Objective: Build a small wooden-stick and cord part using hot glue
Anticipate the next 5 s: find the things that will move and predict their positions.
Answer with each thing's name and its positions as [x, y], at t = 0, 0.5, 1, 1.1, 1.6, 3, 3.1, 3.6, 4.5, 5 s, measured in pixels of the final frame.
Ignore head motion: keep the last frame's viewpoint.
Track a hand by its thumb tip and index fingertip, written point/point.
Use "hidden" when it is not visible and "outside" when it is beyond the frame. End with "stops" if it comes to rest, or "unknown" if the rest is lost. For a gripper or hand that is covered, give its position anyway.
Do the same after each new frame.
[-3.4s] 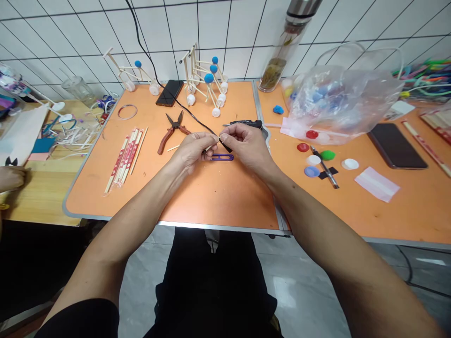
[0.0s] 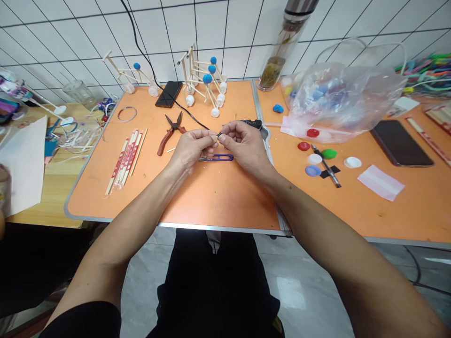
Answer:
left hand: [221, 138]/[216, 139] [220, 140]/[215, 140] [228, 136]/[216, 140] [228, 135]/[216, 140] [227, 134]/[216, 140] [232, 131]/[220, 141] stops

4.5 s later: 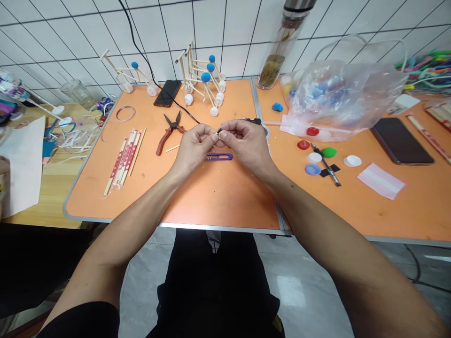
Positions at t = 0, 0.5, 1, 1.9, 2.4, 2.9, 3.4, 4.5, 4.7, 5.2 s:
left hand: [231, 131]/[216, 139] [232, 128]/[215, 138] [229, 127]/[216, 139] [231, 131]/[218, 139] [227, 129]/[215, 138] [220, 132]/[215, 141] [225, 131]/[217, 141] [222, 131]/[217, 136] [223, 131]/[218, 137] [219, 132]/[217, 138]

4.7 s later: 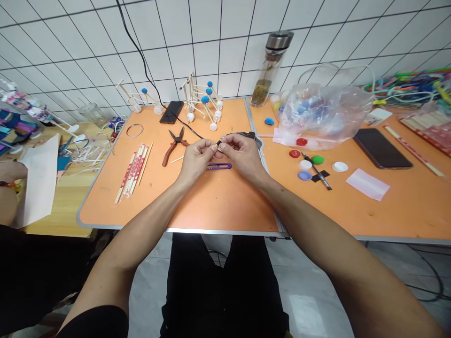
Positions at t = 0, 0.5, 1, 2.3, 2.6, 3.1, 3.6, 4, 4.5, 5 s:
left hand: [223, 144]/[218, 149] [219, 144]/[218, 150] [222, 142]/[216, 153] [225, 143]/[216, 155] [226, 144]/[217, 151] [217, 148]/[220, 148] [216, 145]/[213, 147] [218, 148]/[215, 150] [217, 152]/[216, 151] [219, 154]/[217, 153]

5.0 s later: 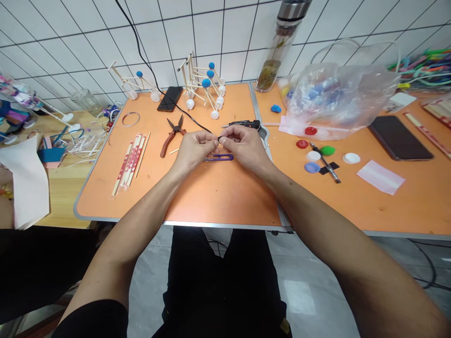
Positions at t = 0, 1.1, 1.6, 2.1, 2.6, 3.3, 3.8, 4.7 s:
short wooden stick: [216, 141] [215, 140] [215, 141] [217, 142] [217, 142] [216, 142] [209, 136] [205, 133]
small black strip: [219, 139] [218, 138] [218, 138] [219, 140] [220, 140] [218, 139] [211, 133] [207, 129]
left hand: [220, 144]/[218, 143] [221, 142]/[216, 144] [222, 143]/[217, 144] [226, 145]/[217, 147] [222, 145]/[219, 145] [221, 144]/[219, 144] [214, 136]/[211, 137] [210, 133]/[207, 134]
right hand: [219, 141]/[222, 140] [216, 138]/[220, 137] [216, 142]/[219, 139] [219, 143]/[220, 142] [219, 142]/[222, 140] [218, 142]/[221, 140] [232, 128]/[235, 127] [251, 138]/[258, 126]

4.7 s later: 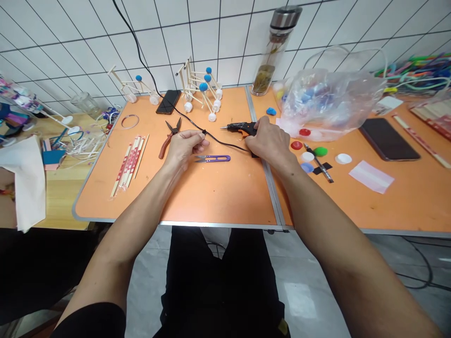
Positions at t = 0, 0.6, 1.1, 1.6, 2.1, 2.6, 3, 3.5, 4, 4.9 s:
black hot glue gun: [245, 128] [240, 108] [237, 105] [232, 112] [227, 119] stops
left hand: [207, 134]/[204, 136] [206, 129]/[202, 133] [201, 128]/[200, 132] stops
right hand: [247, 140]/[254, 128] [242, 126]/[253, 122] [238, 107]/[247, 124] [233, 112]/[233, 124] [224, 128]/[225, 125] [223, 130]/[225, 127] [222, 131]/[224, 124] stops

